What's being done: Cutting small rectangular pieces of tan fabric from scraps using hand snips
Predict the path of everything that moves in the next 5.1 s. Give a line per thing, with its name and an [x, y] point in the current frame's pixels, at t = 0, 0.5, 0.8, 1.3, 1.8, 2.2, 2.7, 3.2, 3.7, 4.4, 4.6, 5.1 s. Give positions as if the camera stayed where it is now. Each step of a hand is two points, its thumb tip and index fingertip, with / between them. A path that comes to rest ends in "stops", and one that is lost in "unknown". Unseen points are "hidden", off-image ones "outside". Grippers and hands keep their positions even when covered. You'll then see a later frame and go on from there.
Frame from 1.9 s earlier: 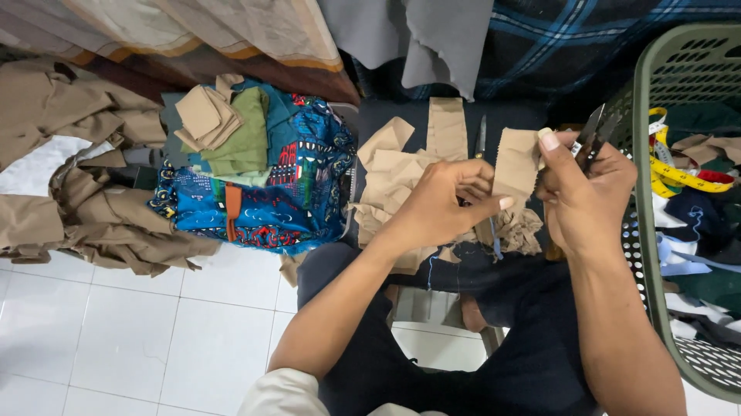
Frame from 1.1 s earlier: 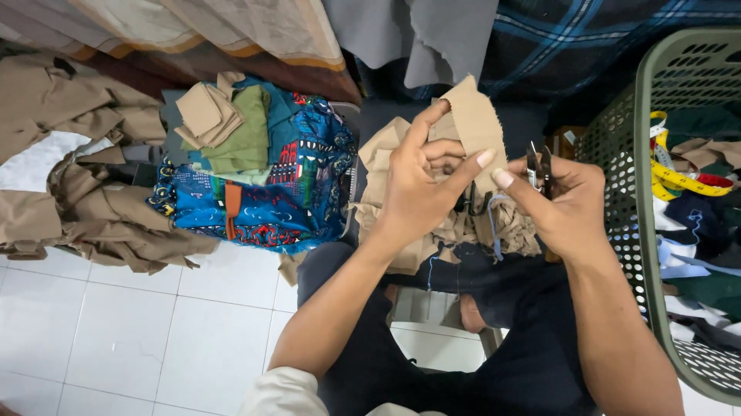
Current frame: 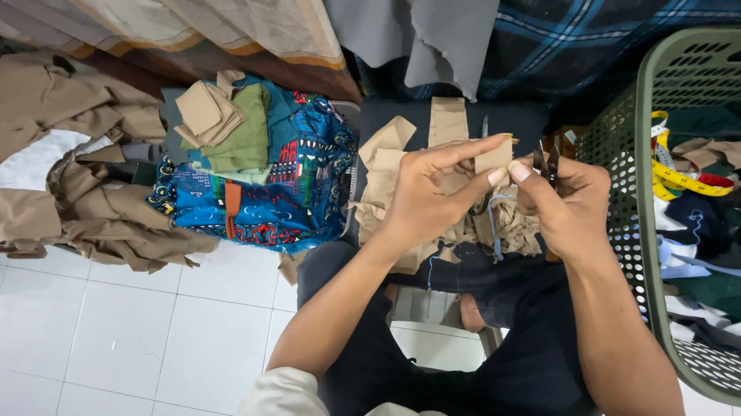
black hand snips: [546, 168] [549, 164] [558, 157] [545, 169] [553, 163] [562, 155] [551, 162] [568, 151] [547, 166] [558, 160] stops
left hand: [501, 175]/[504, 138] [500, 176]/[502, 138] [499, 174]/[499, 132] [498, 172]/[496, 131] [493, 169]/[492, 126] [493, 168]/[491, 124] [501, 176]/[503, 133] [497, 172]/[494, 126] [502, 175]/[501, 127] [495, 172]/[491, 123] [498, 174]/[496, 124] [499, 174]/[496, 128]
right hand: [519, 166]/[512, 172] [521, 164]/[515, 178] [525, 158]/[517, 165] [513, 168]/[510, 173] [520, 164]/[518, 175] [529, 155]/[527, 176] [521, 159]/[514, 171] [539, 155]/[526, 162] [518, 165]/[515, 178] [525, 163]/[518, 166] [523, 163]/[518, 171] [522, 163]/[517, 179]

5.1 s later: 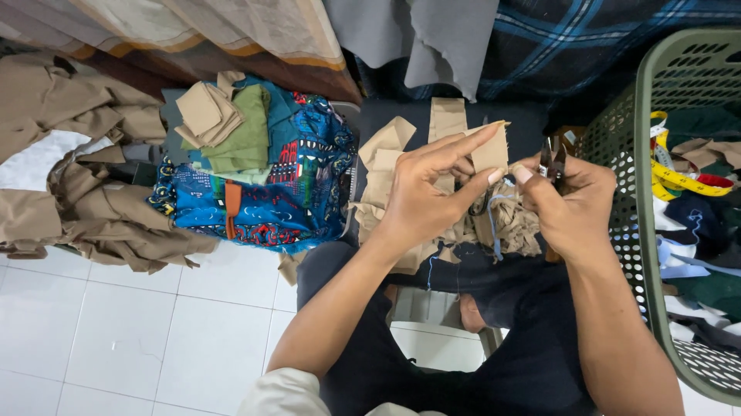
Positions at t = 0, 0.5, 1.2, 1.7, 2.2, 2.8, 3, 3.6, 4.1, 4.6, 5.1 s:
tan fabric strip with frayed edge: [490, 150] [479, 141] [496, 159] [499, 162] [491, 152] [483, 145] [488, 149] [499, 163] [498, 160] [494, 156] [489, 150]
black hand snips: [553, 164] [571, 152] [566, 168] [566, 172] [578, 165] [584, 156] [579, 155] [564, 172] [569, 170] [572, 168] [581, 165]
left hand: [498, 174]/[495, 128] [488, 164]/[480, 116] [503, 181]/[506, 133] [505, 183]/[508, 136] [500, 176]/[497, 123] [490, 168]/[486, 118] [496, 172]/[493, 119] [505, 186]/[509, 138] [506, 183]/[508, 133] [502, 178]/[501, 127] [497, 175]/[495, 123]
right hand: [521, 163]/[516, 179] [534, 158]/[529, 169] [525, 160]/[515, 161] [527, 159]/[520, 168] [540, 153]/[531, 162] [548, 145]/[546, 167] [548, 147]/[545, 138] [526, 159]/[518, 164] [530, 157]/[523, 164] [535, 155]/[528, 164] [544, 153]/[533, 163]

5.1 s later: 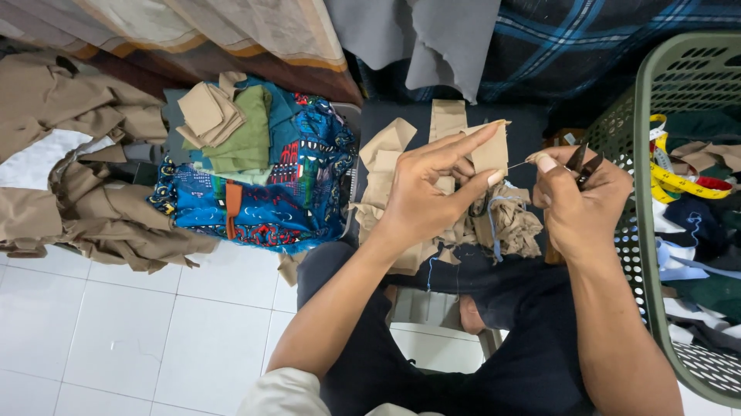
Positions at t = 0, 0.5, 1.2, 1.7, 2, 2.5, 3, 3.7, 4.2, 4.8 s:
tan fabric strip with frayed edge: [490, 150] [486, 147] [450, 119] [476, 136] [489, 147] [485, 143] [479, 141] [465, 142] stops
black hand snips: [581, 166] [583, 164] [600, 157] [571, 158] [567, 163] [558, 174] [545, 172] [516, 181] stops
left hand: [498, 175]/[496, 123] [498, 171]/[490, 118] [463, 138]/[441, 92] [487, 159]/[474, 109] [498, 173]/[491, 121] [498, 179]/[485, 122] [493, 173]/[475, 124] [487, 171]/[456, 133] stops
right hand: [544, 154]/[534, 164] [550, 150]/[539, 165] [570, 148]/[557, 165] [543, 150]/[547, 144] [540, 169]/[523, 161] [524, 173]/[512, 178] [544, 172]/[518, 149] [521, 189]/[516, 156] [520, 181]/[514, 160] [516, 182]/[511, 151]

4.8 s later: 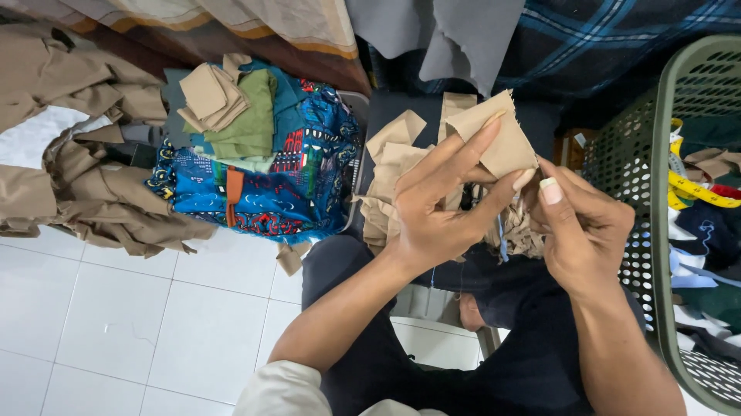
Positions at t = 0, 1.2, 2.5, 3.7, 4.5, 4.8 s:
right hand: [545, 185]/[540, 152] [547, 180]/[532, 166] [563, 175]/[523, 212] [555, 172]/[533, 225] [556, 173]/[542, 228] [559, 173]/[540, 230]

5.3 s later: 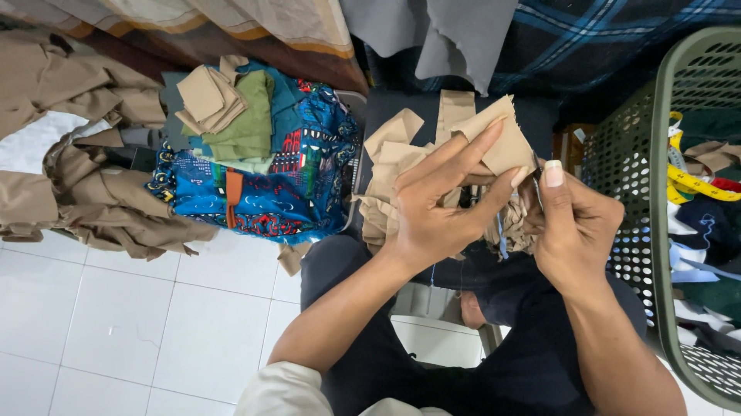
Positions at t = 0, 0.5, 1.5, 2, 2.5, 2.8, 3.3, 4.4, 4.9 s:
right hand: [551, 171]/[547, 229] [553, 171]/[541, 225] [555, 171]/[535, 223] [552, 170]/[551, 231] [552, 170]/[544, 231] [550, 171]/[528, 221] [557, 170]/[527, 214] [568, 176]/[525, 155] [556, 179]/[531, 221]

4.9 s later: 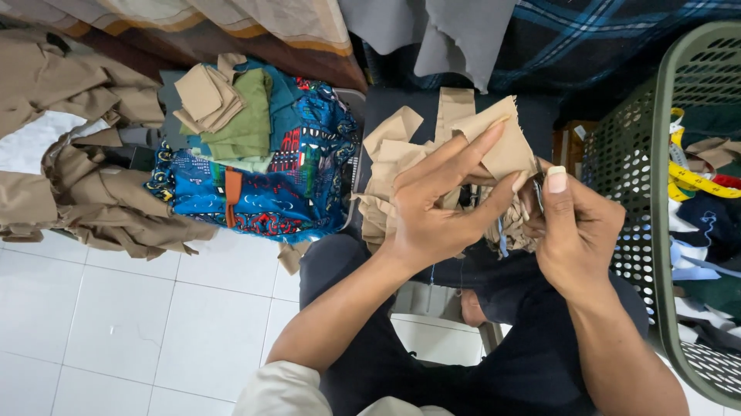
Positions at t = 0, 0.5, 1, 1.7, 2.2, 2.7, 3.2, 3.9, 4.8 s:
tan fabric strip with frayed edge: [504, 143] [506, 143] [505, 143] [506, 143] [506, 143] [510, 146] [510, 147] [512, 146] [521, 153]
black hand snips: [540, 188] [539, 186] [537, 185] [538, 183] [539, 178] [542, 176] [541, 179] [551, 176] [582, 167]
left hand: [518, 173]/[494, 126] [519, 172]/[498, 128] [521, 174]/[496, 127] [522, 171]/[498, 127] [521, 169]/[499, 127] [525, 174]/[505, 129] [525, 176]/[506, 130] [525, 177]/[506, 129] [520, 176]/[526, 141]
right hand: [556, 177]/[531, 219] [554, 177]/[539, 224] [553, 175]/[541, 229] [554, 173]/[535, 222] [556, 173]/[541, 229] [558, 174]/[550, 233] [557, 173]/[546, 230] [571, 165]/[532, 209] [552, 165]/[540, 161]

